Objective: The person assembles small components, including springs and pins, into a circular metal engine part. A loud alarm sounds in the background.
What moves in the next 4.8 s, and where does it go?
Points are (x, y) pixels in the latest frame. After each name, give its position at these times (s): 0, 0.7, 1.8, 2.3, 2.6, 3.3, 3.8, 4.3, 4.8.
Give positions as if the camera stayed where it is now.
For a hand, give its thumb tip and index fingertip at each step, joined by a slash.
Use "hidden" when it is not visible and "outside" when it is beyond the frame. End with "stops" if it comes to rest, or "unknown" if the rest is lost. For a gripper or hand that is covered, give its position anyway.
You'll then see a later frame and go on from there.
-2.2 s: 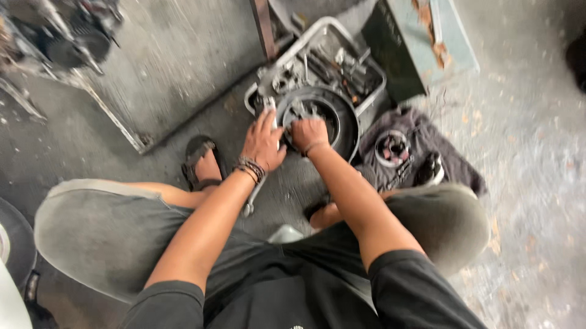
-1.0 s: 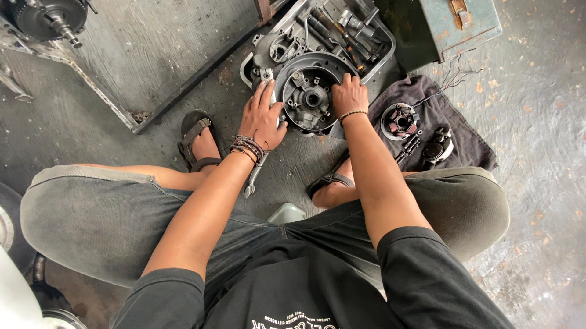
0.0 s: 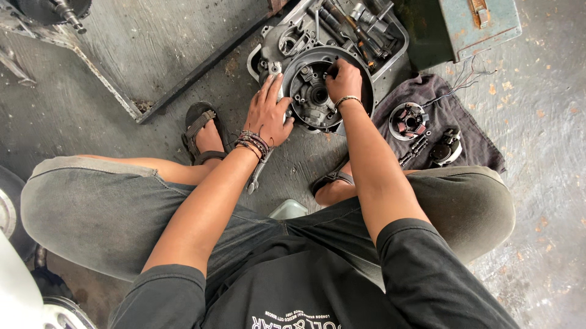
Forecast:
right hand: (332, 78)/(329, 74) (350, 72)/(346, 71) (332, 81)/(333, 87) (335, 84)/(334, 87) (336, 85)/(334, 91) (328, 74)/(330, 71) (330, 70)/(329, 66) (326, 79)/(325, 75) (326, 73)/(330, 69)

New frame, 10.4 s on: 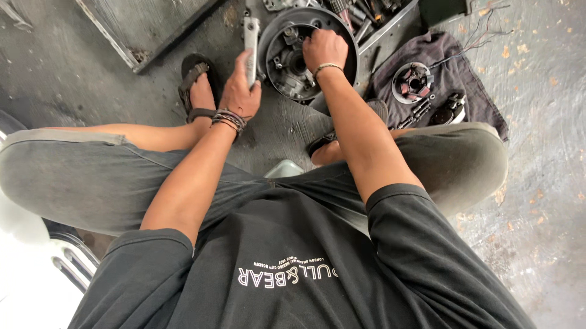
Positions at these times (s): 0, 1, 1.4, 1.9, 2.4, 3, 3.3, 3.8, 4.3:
round metal engine casing: (304, 53) (293, 75) (296, 82) stops
silver kick-start lever: (249, 78) (241, 106) (245, 109) (244, 111) hidden hidden hidden hidden hidden
left hand: (258, 83)/(254, 50) (250, 105)/(244, 79) (255, 113)/(250, 82) (259, 90)/(248, 72) (249, 77)/(250, 66) (254, 76)/(253, 67) (265, 81)/(261, 71) (267, 91)/(262, 75) (270, 84)/(261, 79)
right hand: (308, 39)/(317, 50) (297, 63)/(302, 80) (295, 73)/(307, 80) (301, 77)/(303, 88) (287, 78)/(302, 87) (287, 74)/(300, 86) (290, 75)/(301, 88) (299, 79)/(300, 81) (297, 79)/(299, 85)

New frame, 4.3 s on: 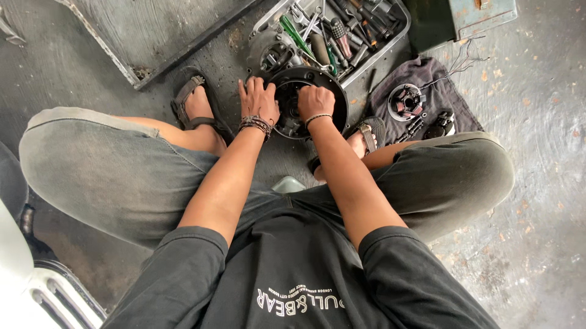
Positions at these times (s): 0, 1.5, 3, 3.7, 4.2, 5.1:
left hand: (279, 102)/(271, 97) (275, 104)/(272, 92) (273, 110)/(276, 115) (276, 110)/(274, 122) stops
right hand: (305, 97)/(307, 103) (306, 99)/(307, 106) (306, 124)/(304, 126) (301, 121)/(306, 130) stops

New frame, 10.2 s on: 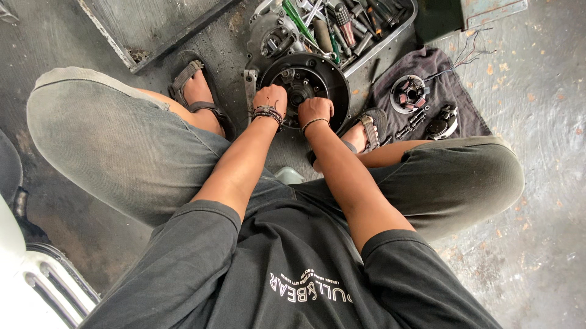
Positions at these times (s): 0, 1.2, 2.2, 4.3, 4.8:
round metal engine casing: (300, 90) (301, 90) (301, 92) (264, 39) (264, 31)
silver kick-start lever: (251, 102) (251, 102) (251, 102) (269, 106) (272, 100)
left hand: (278, 100)/(276, 112) (278, 102)/(276, 113) (277, 109)/(278, 112) (240, 75)/(231, 97) (242, 67)/(229, 92)
right hand: (307, 110)/(312, 116) (307, 111)/(312, 118) (300, 107)/(318, 100) unknown

